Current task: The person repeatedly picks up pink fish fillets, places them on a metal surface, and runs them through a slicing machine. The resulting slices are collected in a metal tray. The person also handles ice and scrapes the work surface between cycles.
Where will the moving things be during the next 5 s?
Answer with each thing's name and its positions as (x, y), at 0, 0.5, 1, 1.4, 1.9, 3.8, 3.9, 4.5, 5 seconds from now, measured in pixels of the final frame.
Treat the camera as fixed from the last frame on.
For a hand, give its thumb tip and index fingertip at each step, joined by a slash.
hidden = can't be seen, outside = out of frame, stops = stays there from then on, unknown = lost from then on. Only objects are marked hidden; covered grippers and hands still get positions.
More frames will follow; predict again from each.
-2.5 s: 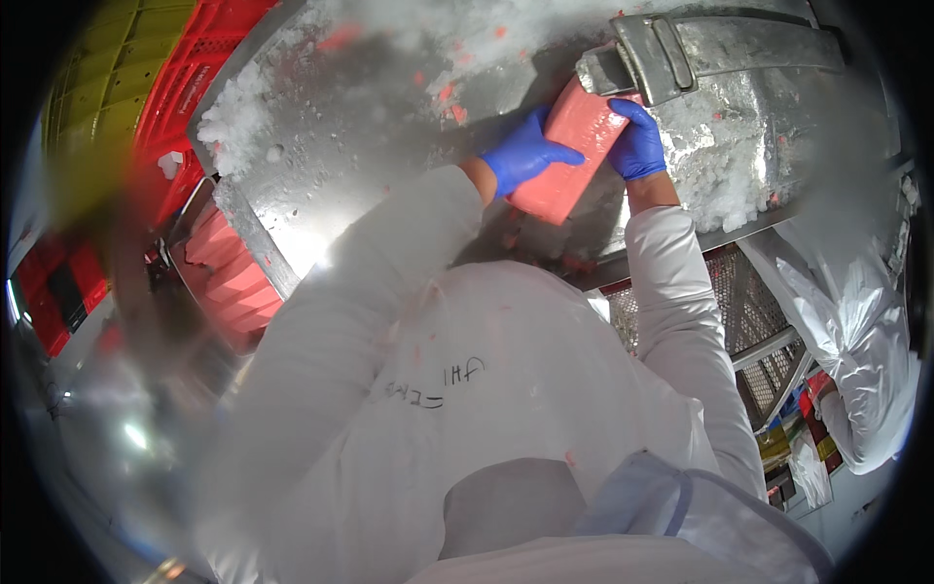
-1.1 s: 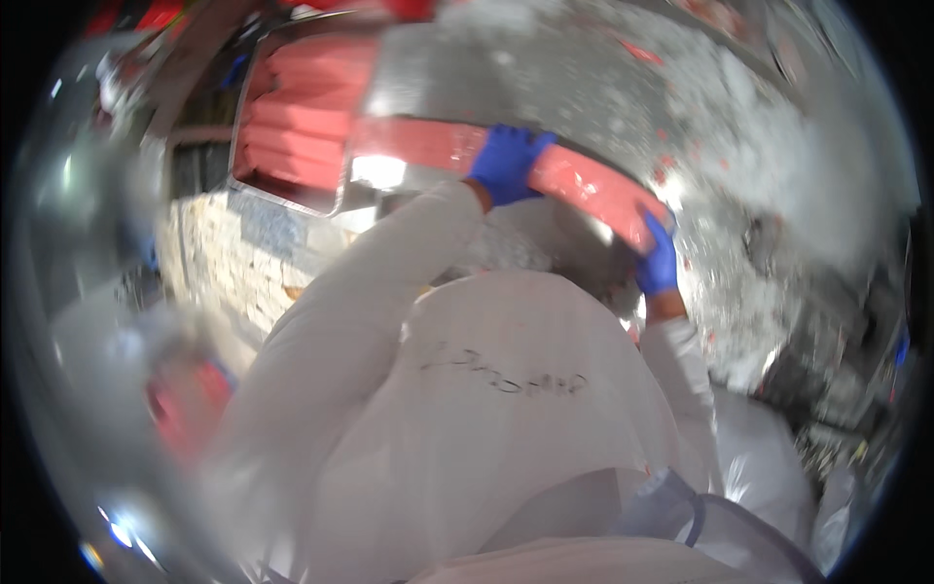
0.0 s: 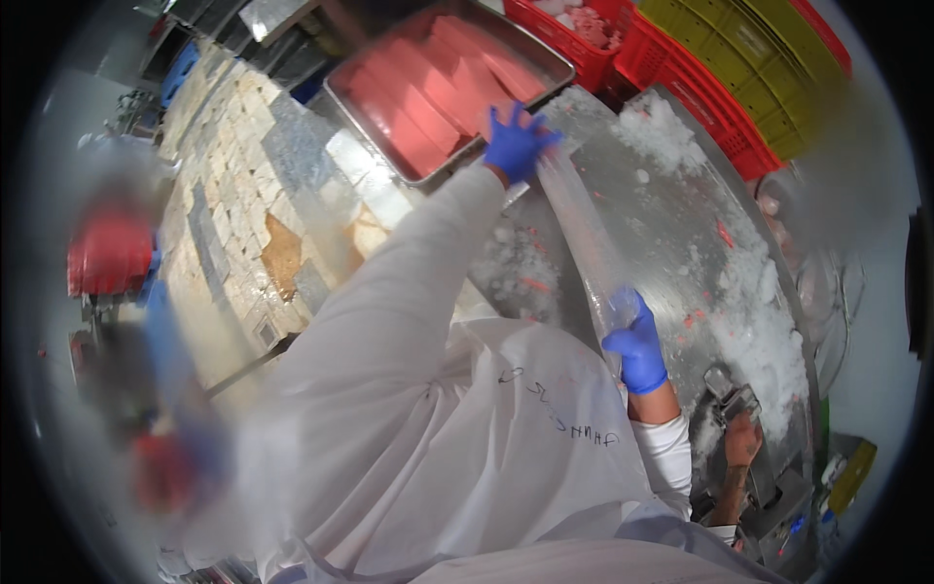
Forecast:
long pink fish block: (474, 99) (455, 73) (455, 73) (455, 73) (455, 73) hidden hidden hidden hidden
clear plastic sleeve: (584, 234) (734, 311) (731, 186) (578, 245) (625, 323) (598, 322) (605, 323) (618, 341) hidden
left hand: (539, 152)/(552, 134) (587, 209)/(595, 198) (638, 293)/(649, 281) (584, 275)/(601, 270) (595, 278)/(599, 274) (589, 342)/(608, 333) (588, 352)/(613, 334) (594, 338)/(597, 328) (638, 375)/(647, 371)
right hand: (610, 343)/(611, 288) (808, 479)/(836, 473) (702, 225)/(710, 209) (597, 334)/(604, 311) (627, 358)/(667, 326) (586, 336)/(616, 299) (593, 335)/(620, 303) (603, 372)/(626, 343) (799, 524)/(819, 522)

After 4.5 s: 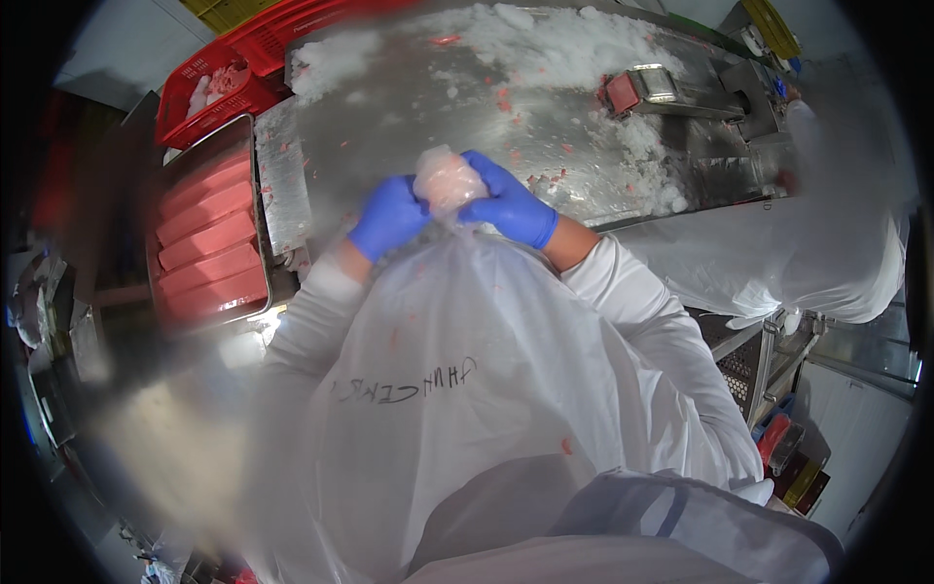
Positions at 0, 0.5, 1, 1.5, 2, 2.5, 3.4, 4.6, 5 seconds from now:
long pink fish block: (622, 95) (622, 95) (622, 95) (622, 95) (615, 70) (554, 76) (389, 144) (199, 297) (187, 283)
clear plastic sleeve: hidden (596, 87) (596, 87) (596, 87) (602, 99) (555, 99) (408, 157) (345, 181) outside
left hand: (440, 203)/(435, 197) (496, 173)/(500, 163) (511, 150)/(513, 152) (575, 69)/(562, 70) (586, 116)/(573, 121) (486, 138)/(494, 142) (388, 192)/(373, 146) (273, 248)/(269, 235) (362, 104)/(351, 65)
right hand: (460, 207)/(448, 173) (751, 52)/(762, 32) (585, 176)/(574, 180) (605, 129)/(590, 126) (578, 127)/(567, 123) (491, 163)/(481, 174) (536, 164)/(531, 161) (505, 126)/(490, 94) outside

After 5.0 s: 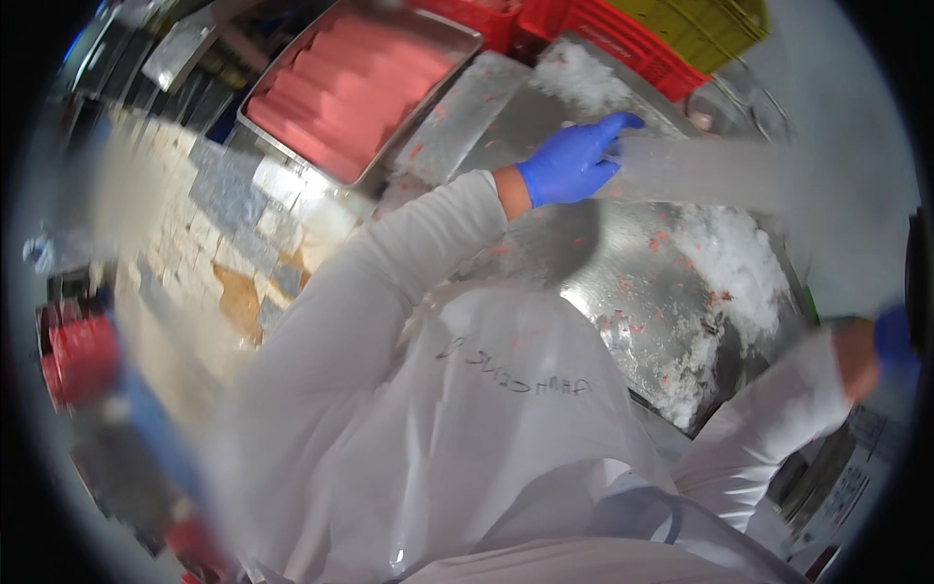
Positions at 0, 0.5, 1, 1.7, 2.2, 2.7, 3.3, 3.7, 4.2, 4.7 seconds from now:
clear plastic sleeve: (730, 172) (617, 179) (567, 256) (599, 264) (549, 201) (572, 210) (604, 273) (617, 305) (821, 481) hidden
left hand: (605, 165)/(629, 131) (591, 272)/(614, 251) (522, 232)/(528, 227) (517, 264)/(513, 255) (522, 146)/(520, 142) (577, 220)/(569, 212) (595, 299)/(604, 259) (605, 285)/(614, 269) (573, 214)/(576, 201) (679, 257)/(673, 257)
right hand: (890, 212)/(888, 191) (608, 247)/(619, 224) (614, 301)/(621, 266) (675, 280)/(674, 266) (612, 310)/(621, 293) (593, 312)/(601, 276) (596, 287)/(607, 270) (619, 333)/(619, 302) (812, 409)/(825, 408) (715, 320)/(700, 313)

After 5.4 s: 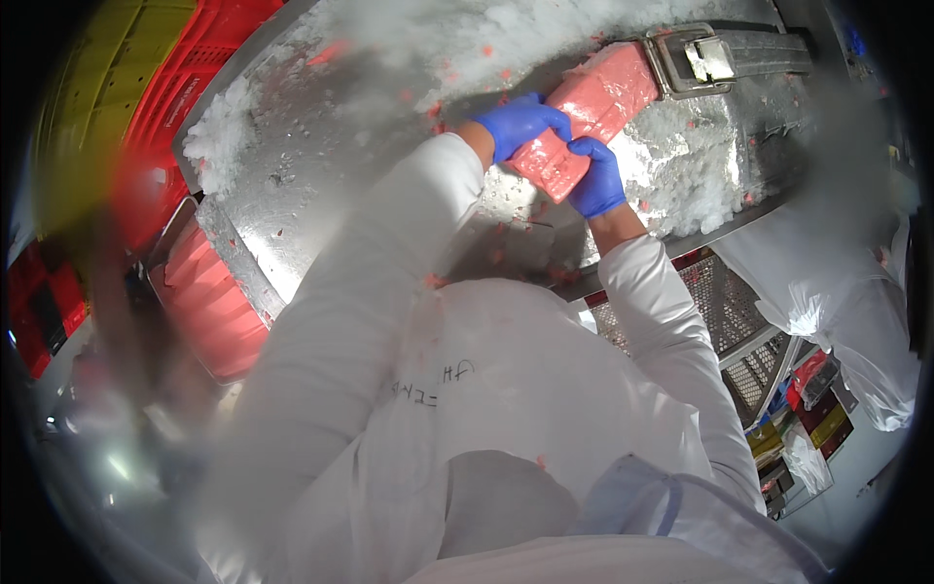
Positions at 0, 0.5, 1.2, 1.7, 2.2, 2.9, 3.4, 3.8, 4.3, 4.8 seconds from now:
long pink fish block: (587, 114) (533, 132) (351, 238) (318, 272) (189, 291) (173, 309) stops
clear plastic sleeve: (590, 111) (549, 123) (375, 218) (360, 236) (303, 277) (255, 320) (175, 214) (345, 323) (356, 313) (367, 322)
left hand: (569, 131)/(559, 118) (481, 168)/(490, 158) (363, 254)/(323, 213) (374, 255)/(339, 216) (225, 248)/(213, 233) (296, 346)/(274, 330) (286, 309)/(266, 272) (335, 325)/(314, 308) (333, 324)/(323, 310) (354, 420)/(353, 404)
right hand: (573, 145)/(551, 128) (492, 189)/(471, 189) (522, 138)/(517, 124) (475, 241)/(457, 241) (367, 395)/(330, 344) unknown

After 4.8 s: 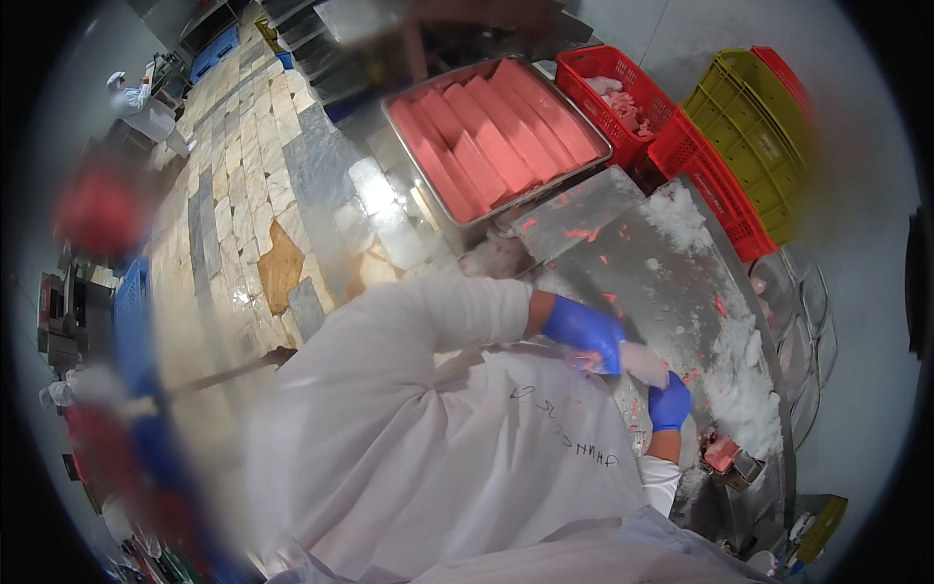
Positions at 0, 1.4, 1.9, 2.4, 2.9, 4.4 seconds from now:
long pink fish block: (719, 453) (719, 453) (719, 453) (719, 453) (725, 438) (658, 324)
clear plastic sleeve: (639, 362) (648, 393) (671, 418) hidden hidden hidden
clear plastic sleeve: hidden (711, 427) (711, 427) (711, 427) (699, 442) (643, 345)
left hand: (599, 364)/(602, 360) (635, 389)/(656, 373) (671, 414)/(672, 414) (742, 389)/(737, 387) (700, 441)/(688, 436) (611, 320)/(638, 303)
right hand: (650, 380)/(656, 376) (638, 405)/(650, 400) (676, 432)/(680, 414) (685, 448)/(679, 438) (685, 443)/(682, 430) (635, 442)/(638, 429)

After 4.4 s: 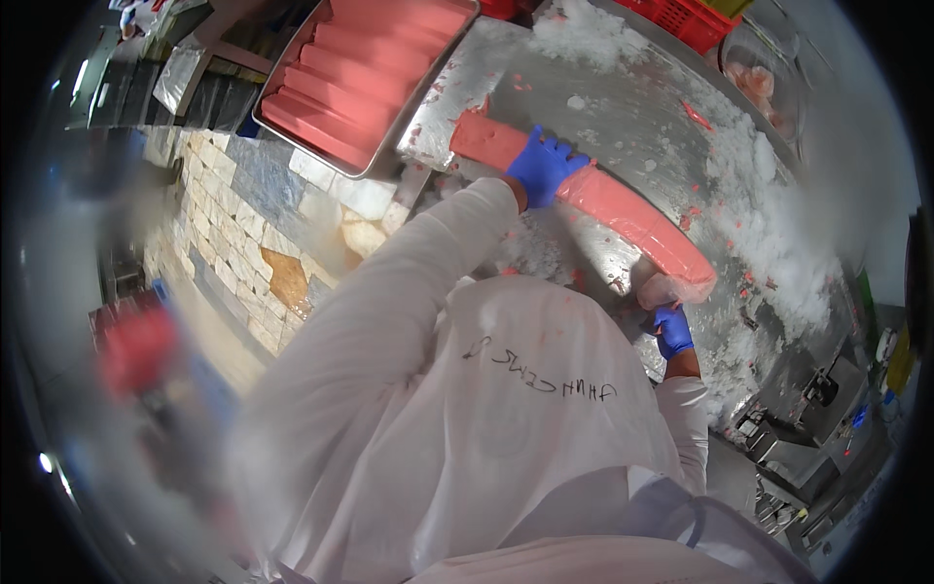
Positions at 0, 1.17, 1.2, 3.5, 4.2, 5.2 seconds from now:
long pink fish block: (591, 190) (545, 189) (543, 187) (327, 148) hidden hidden
clear plastic sleeve: (613, 203) (576, 199) (575, 198) (640, 292) hidden hidden
left hand: (556, 191)/(580, 158) (492, 186)/(511, 147) (493, 182)/(512, 144) (628, 291)/(645, 289) (697, 143)/(705, 127) (761, 255)/(759, 251)
right hand: (652, 317)/(653, 298) (652, 270)/(667, 267) (650, 273)/(660, 271) (625, 310)/(651, 264) unknown

